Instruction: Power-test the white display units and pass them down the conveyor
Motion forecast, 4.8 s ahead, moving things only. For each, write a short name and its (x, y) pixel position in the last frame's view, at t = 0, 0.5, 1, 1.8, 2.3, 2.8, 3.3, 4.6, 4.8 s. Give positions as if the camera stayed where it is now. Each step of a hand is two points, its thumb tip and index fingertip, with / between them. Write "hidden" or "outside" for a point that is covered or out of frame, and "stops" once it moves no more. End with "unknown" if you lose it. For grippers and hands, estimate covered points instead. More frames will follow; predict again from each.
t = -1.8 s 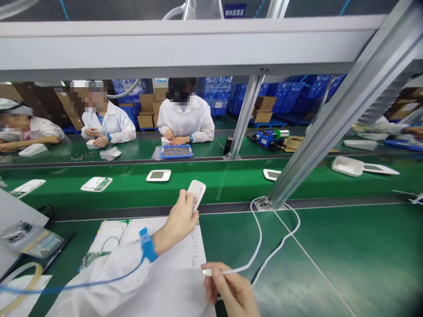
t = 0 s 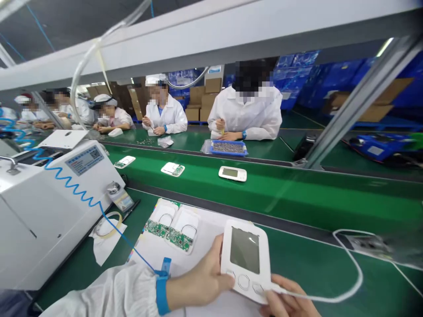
white display unit: (246, 260) (257, 258) (268, 257) (267, 254) (268, 253) (269, 253) (272, 253) (274, 254) (279, 254)
white display unit: (172, 169) (179, 170) (218, 234) (222, 232) stops
white power cable: hidden hidden (382, 283) (378, 283) (376, 281) (375, 280) (374, 280) (371, 280) (377, 282)
left hand: (254, 294)/(248, 242) (190, 169)/(187, 165) (204, 256)/(214, 250) (253, 288)/(235, 240) (252, 285)/(227, 227) (252, 288)/(227, 229) (256, 290)/(228, 230) (248, 276)/(231, 230) unknown

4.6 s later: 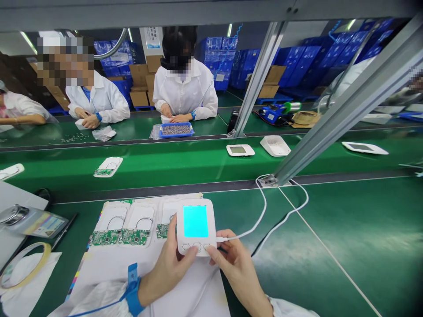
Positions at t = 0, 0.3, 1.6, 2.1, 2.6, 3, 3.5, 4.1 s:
white display unit: (196, 227) (196, 228) (222, 158) stops
white display unit: (108, 166) (108, 166) (108, 166) (143, 168) (193, 236) (191, 234) (190, 235) (200, 226)
white power cable: (265, 210) (267, 210) hidden (264, 217) (270, 212) (264, 211) (262, 209) (274, 212)

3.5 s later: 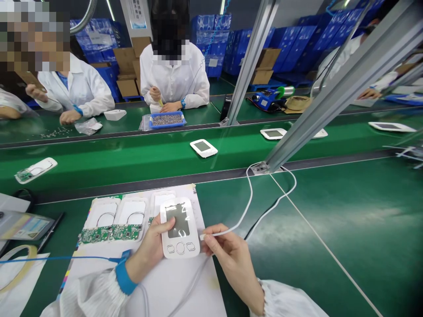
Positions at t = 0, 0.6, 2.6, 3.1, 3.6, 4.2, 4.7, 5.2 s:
white display unit: (180, 228) (190, 218) (209, 209) (209, 209) (209, 209) (209, 209) (207, 208) (206, 202)
white display unit: (36, 170) (36, 170) hidden (78, 167) (104, 272) (112, 264) (106, 253) (105, 246)
white power cable: (251, 199) (260, 200) (255, 208) (255, 208) (255, 208) (255, 208) (255, 208) (270, 201)
white power cable: (251, 230) (251, 230) hidden (208, 302) (210, 288) (218, 269) (260, 236) (260, 236)
left hand: (179, 218)/(181, 206) (190, 238)/(175, 202) unknown
right hand: (203, 233)/(202, 239) (206, 232)/(207, 232) unknown

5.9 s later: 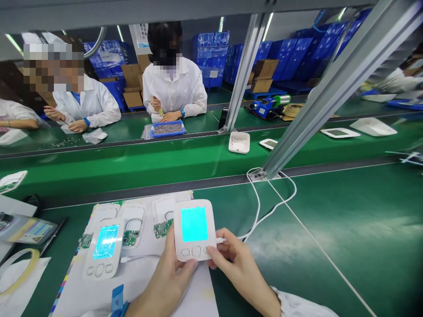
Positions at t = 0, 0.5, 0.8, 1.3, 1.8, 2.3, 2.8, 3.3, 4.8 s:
white display unit: (164, 219) (164, 219) (164, 219) (164, 219) (164, 219) (164, 219) (164, 219) (187, 218) (191, 226)
white display unit: (195, 230) (192, 231) (193, 232) (193, 232) (194, 234) (194, 235) (146, 156) stops
white display unit: (106, 247) (106, 247) (106, 247) (106, 247) (106, 247) (106, 247) (106, 247) (106, 247) (101, 257)
white power cable: (258, 210) (259, 211) (259, 212) (259, 212) (260, 212) (260, 212) (257, 213) (259, 211) (248, 216)
left hand: (197, 253)/(180, 218) (191, 246)/(181, 221) (192, 246)/(174, 215) (192, 246)/(173, 216) (191, 247)/(173, 218) (184, 246)/(174, 219) (164, 198)/(161, 190) (184, 215)/(179, 215) (75, 269)/(81, 267)
right hand: (204, 244)/(207, 248) (206, 247)/(203, 249) (207, 245)/(205, 250) (208, 246)/(206, 250) (208, 246)/(205, 249) (210, 245)/(205, 249) (212, 237)/(207, 245) (214, 235)/(211, 242) (167, 275)/(158, 264)

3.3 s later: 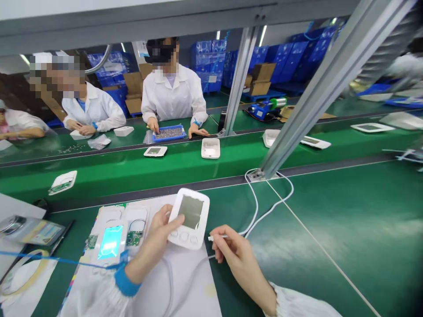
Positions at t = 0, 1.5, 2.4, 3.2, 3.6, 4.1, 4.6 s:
white display unit: (110, 246) (104, 257) (127, 256) (111, 264) (109, 262) (103, 266) (97, 266)
white power cable: (209, 258) (209, 258) (198, 263) (185, 266) (184, 267) (184, 266) (181, 269)
left hand: (185, 214)/(181, 214) (84, 267)/(89, 266) (137, 281)/(124, 251) (126, 277)/(118, 253) (126, 276)/(118, 253) (127, 277)/(119, 254) (118, 282)/(121, 253)
right hand: (214, 233)/(212, 240) (170, 272)/(161, 262) (154, 268)/(151, 254) (147, 275)/(148, 252) stops

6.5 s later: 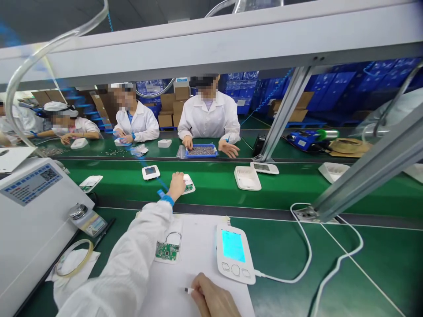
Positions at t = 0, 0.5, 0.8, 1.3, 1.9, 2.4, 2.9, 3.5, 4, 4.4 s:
white display unit: (235, 253) (235, 253) (235, 253) (235, 253) (235, 253) (235, 253) (236, 249) (227, 254) (227, 259) (223, 258)
white display unit: (186, 184) (179, 218) (170, 263) (172, 263) (171, 262) (173, 267) (166, 262) stops
white power cable: (309, 259) (309, 259) (309, 259) (309, 259) (309, 259) (309, 259) (309, 259) (305, 250) stops
white power cable: (321, 291) outside outside outside outside outside outside stops
right hand: (198, 290)/(193, 296) (199, 289)/(195, 296) (199, 291)/(197, 300) (196, 294)/(194, 305) (196, 293)/(194, 302) (196, 295)/(192, 311) (227, 272)/(221, 274) (247, 275)/(249, 274) (247, 281)/(249, 280) (250, 280)/(244, 274)

